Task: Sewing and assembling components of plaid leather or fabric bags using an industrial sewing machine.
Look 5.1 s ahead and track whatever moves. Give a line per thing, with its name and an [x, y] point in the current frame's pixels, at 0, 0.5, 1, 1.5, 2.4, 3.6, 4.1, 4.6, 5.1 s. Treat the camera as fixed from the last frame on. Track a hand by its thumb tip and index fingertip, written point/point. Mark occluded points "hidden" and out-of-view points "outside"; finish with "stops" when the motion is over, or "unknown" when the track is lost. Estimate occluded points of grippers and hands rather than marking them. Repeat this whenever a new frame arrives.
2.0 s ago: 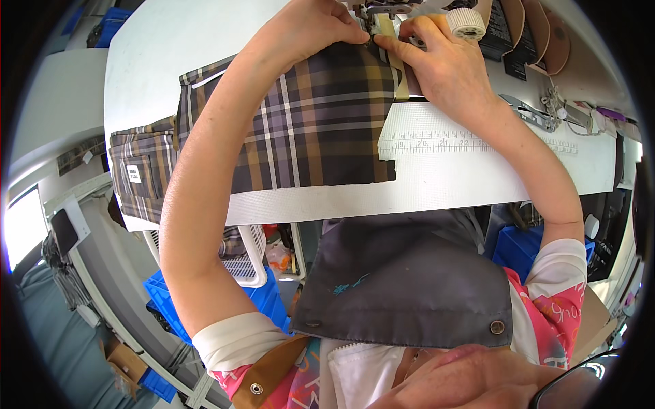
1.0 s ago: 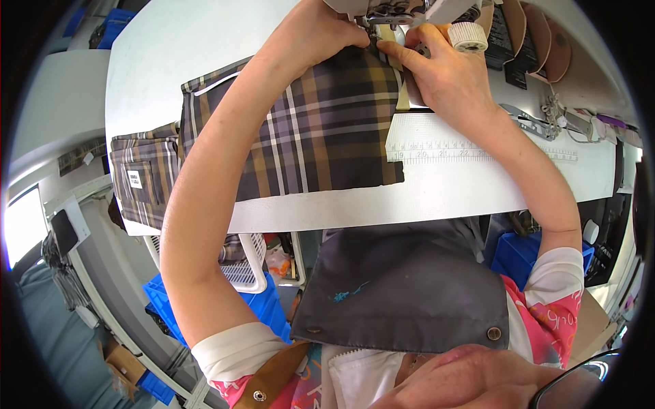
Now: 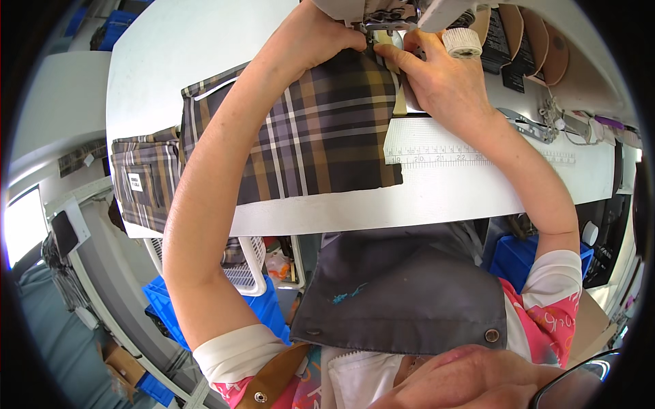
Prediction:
plaid fabric bag panel: [301, 127] [299, 129] [298, 127] [298, 122] [298, 121] [280, 112] [276, 96] stops
left hand: [360, 44]/[346, 32] [372, 44]/[356, 27] [362, 42]/[350, 25] [377, 40]/[366, 8] [362, 45]/[348, 15] [350, 66]/[370, 50] [338, 58]/[365, 45] [415, 141]/[430, 123] [477, 99]/[487, 104]
right hand: [403, 67]/[382, 51] [383, 82]/[384, 54] [382, 79]/[384, 54] [382, 75]/[385, 50] [403, 56]/[382, 45] [405, 60]/[387, 46] [501, 53]/[497, 32] [507, 43]/[510, 37] [536, 66]/[536, 54]

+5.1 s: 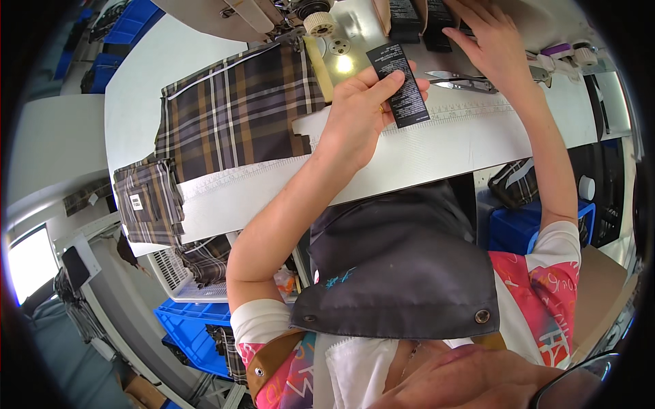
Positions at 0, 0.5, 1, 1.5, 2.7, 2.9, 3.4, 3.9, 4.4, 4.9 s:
black printed care label: [398, 85] [394, 86] [344, 87] [333, 103] [338, 114] [338, 115] [292, 130] [277, 141] [251, 141] [263, 187]
left hand: [396, 69]/[412, 71] [383, 68]/[405, 68] [325, 79]/[343, 62] [319, 115]/[320, 105] [330, 114]/[332, 111] [331, 114]/[332, 107] [278, 129]/[282, 125] [266, 143]/[270, 142] [232, 148]/[236, 141] [249, 192]/[247, 183]
right hand: [457, 23]/[453, 11] [447, 57]/[446, 42] [378, 111]/[374, 102] [366, 88]/[362, 86] [367, 99]/[364, 99] [372, 91]/[365, 95] [391, 86]/[385, 78] [357, 105]/[351, 95] [358, 112]/[351, 103] [294, 120]/[302, 121]

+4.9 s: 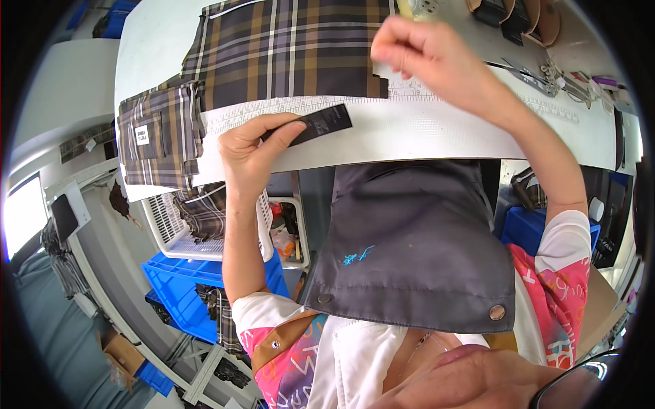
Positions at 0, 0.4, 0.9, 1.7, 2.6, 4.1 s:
plaid fabric bag panel: [292, 49] [293, 51] [274, 37] [311, 48] stops
black printed care label: [315, 124] [346, 142] [353, 88] [361, 18] [358, 16] [365, 19]
left hand: [297, 126]/[297, 117] [327, 141]/[330, 132] [357, 15]/[352, 16] stops
right hand: [379, 56]/[385, 60] [383, 93]/[387, 89] [379, 25]/[381, 14] [386, 154]/[363, 98] [443, 21]/[430, 9] [427, 35]/[402, 15]

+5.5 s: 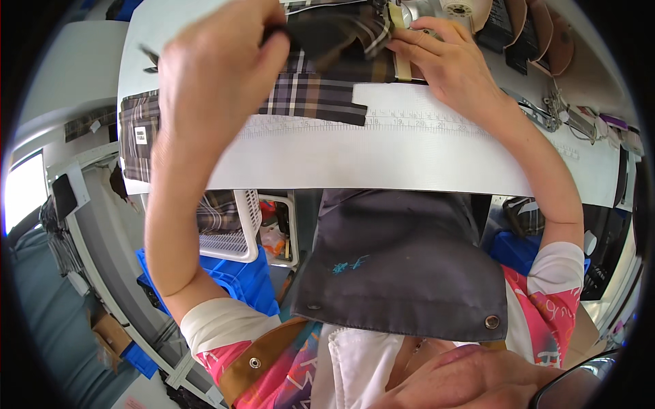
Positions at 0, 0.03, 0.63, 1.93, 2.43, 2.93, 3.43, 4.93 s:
plaid fabric bag panel: [297, 61] [294, 64] [281, 63] [282, 65] [282, 69] stops
left hand: [267, 38]/[276, 5] [269, 59]/[279, 23] [358, 57]/[360, 52] [360, 61]/[363, 54] [354, 84]/[362, 74] [347, 90]/[366, 78] [321, 117]/[337, 97] [335, 115]/[347, 105]
right hand: [421, 59]/[392, 40] [421, 60]/[393, 40] [417, 61]/[390, 41] [411, 59]/[388, 41] [412, 54]/[386, 41] [394, 70]/[387, 38] [396, 77]/[393, 40] [395, 76]/[391, 38]

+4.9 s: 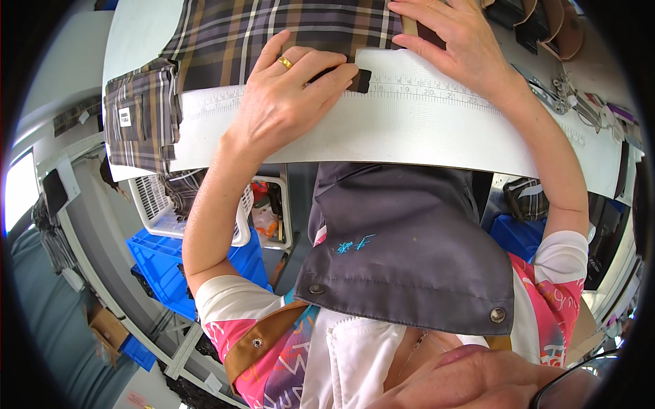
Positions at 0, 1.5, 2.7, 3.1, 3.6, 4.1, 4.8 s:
plaid fabric bag panel: [276, 33] [281, 22] outside outside [295, 47] [322, 93] [324, 87]
left hand: [336, 81]/[349, 70] [366, 49]/[386, 39] outside outside [289, 84]/[269, 67] [376, 36]/[385, 17] [375, 26]/[386, 4]
right hand: [403, 44]/[400, 5] [410, 42]/[395, 5] [452, 32]/[439, 16] [451, 28]/[441, 13] [432, 55]/[401, 27] [435, 35]/[409, 11] [429, 26]/[402, 6]

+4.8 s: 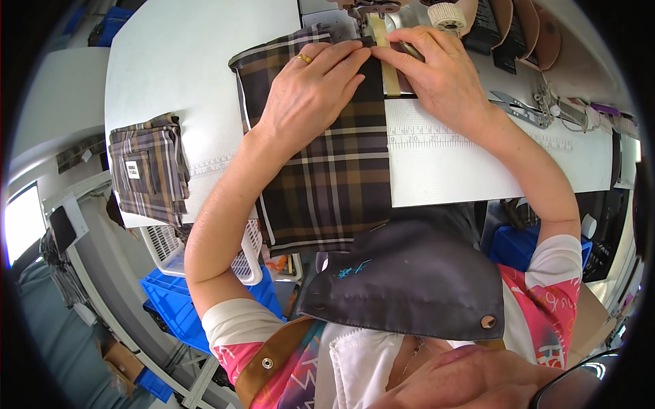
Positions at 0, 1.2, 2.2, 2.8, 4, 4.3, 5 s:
plaid fabric bag panel: [317, 141] [327, 149] [328, 166] [328, 171] [318, 121] [315, 95] [304, 50]
left hand: [358, 76]/[366, 51] [359, 194]/[374, 165] [361, 207]/[380, 212] [366, 211]/[382, 215] [346, 91]/[353, 52] [359, 99]/[367, 76] [338, 98]/[358, 84]
right hand: [409, 66]/[381, 50] [439, 213]/[430, 206] [425, 216]/[422, 201] [416, 219]/[413, 216] [405, 199]/[401, 191] [406, 164]/[398, 156] [394, 97]/[384, 86]

